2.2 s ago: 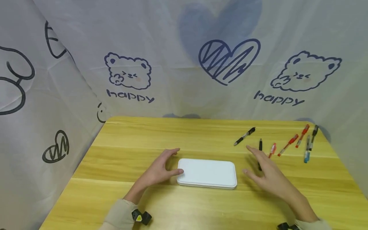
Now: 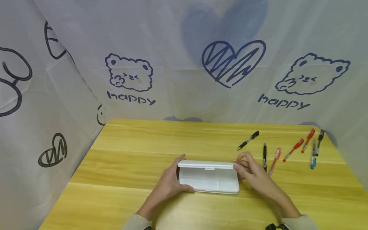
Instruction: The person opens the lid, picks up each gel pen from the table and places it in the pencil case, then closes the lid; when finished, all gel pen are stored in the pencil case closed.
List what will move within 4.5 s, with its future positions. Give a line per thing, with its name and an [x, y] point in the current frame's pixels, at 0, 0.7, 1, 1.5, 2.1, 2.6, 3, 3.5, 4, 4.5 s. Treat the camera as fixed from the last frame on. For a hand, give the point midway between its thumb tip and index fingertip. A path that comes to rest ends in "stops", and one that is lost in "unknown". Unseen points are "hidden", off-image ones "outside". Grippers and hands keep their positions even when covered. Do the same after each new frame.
white plastic pencil case: [209, 177] [207, 167] stops
clear gel pen with black grip: [319, 142] [319, 142] [319, 142] [319, 142] [319, 142] [319, 142] [319, 141] [319, 137] [304, 125] [279, 128]
right hand: [232, 161] [227, 163] [227, 163] [229, 163] [288, 139] [313, 139] [314, 147] [316, 146] [297, 135] [276, 137]

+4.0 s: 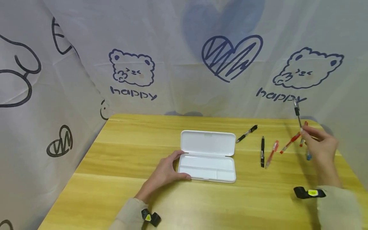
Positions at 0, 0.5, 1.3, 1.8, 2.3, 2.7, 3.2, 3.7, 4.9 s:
clear gel pen with black grip: [298, 116] [274, 119] [238, 129] [217, 144] [204, 159] [203, 165] stops
clear gel pen with blue cap: [309, 153] [309, 153] [309, 153] [309, 153] [309, 153] [309, 153] [309, 153] [309, 153] [307, 142]
right hand: [293, 128] [273, 130] [244, 139] [229, 151] [217, 159] [215, 162] [218, 157] [277, 132] [306, 149]

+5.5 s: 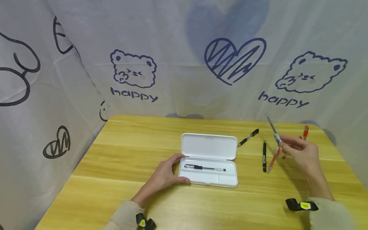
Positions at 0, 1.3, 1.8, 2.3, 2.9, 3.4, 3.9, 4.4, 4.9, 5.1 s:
clear gel pen with blue cap: [274, 130] [207, 165] stops
clear gel pen with red grip: [305, 134] [305, 134] [305, 134] [305, 134] [306, 137] [306, 137] [306, 127] [269, 123] [225, 144] [216, 152]
right hand: [272, 139] [217, 163] [221, 157] [257, 140] [297, 142] [302, 146] [300, 139] [272, 137] [238, 149] [231, 155]

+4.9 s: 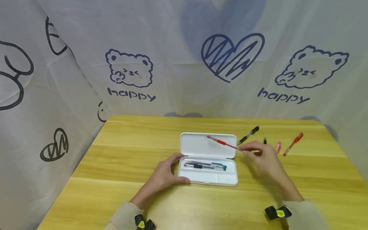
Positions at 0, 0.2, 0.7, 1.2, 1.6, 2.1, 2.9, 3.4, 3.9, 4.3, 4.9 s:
clear gel pen with red grip: [224, 143] [215, 152] [207, 161] stops
red capped gel pen: [293, 144] [293, 144] [293, 144] [293, 144] [293, 144] [293, 144] [297, 142] [287, 131] [256, 127] [222, 140] [204, 162]
right hand: [237, 148] [230, 153] [223, 159] [224, 157] [245, 141] [280, 139] [294, 150] [285, 140] [258, 136] [231, 147] [214, 163]

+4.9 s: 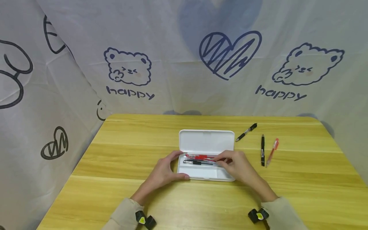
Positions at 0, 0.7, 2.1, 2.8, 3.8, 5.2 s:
pink translucent gel pen: [273, 152] [273, 152] [272, 153] [276, 139] [229, 139] [204, 162]
right hand: [213, 159] [212, 163] [266, 142] [270, 140] [232, 141] [210, 159]

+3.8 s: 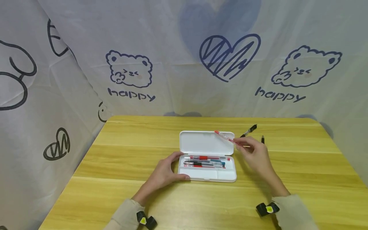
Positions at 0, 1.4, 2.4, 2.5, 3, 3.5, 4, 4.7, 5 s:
pink translucent gel pen: [229, 139] [205, 163] stops
solid black retractable pen: [263, 140] [263, 140] [263, 140] [263, 140] [263, 151] [265, 142] [257, 134] [223, 148] [216, 153]
right hand: [232, 142] [210, 160] [245, 138] [249, 139] [256, 146] [261, 141] [255, 135] [224, 147] [218, 151]

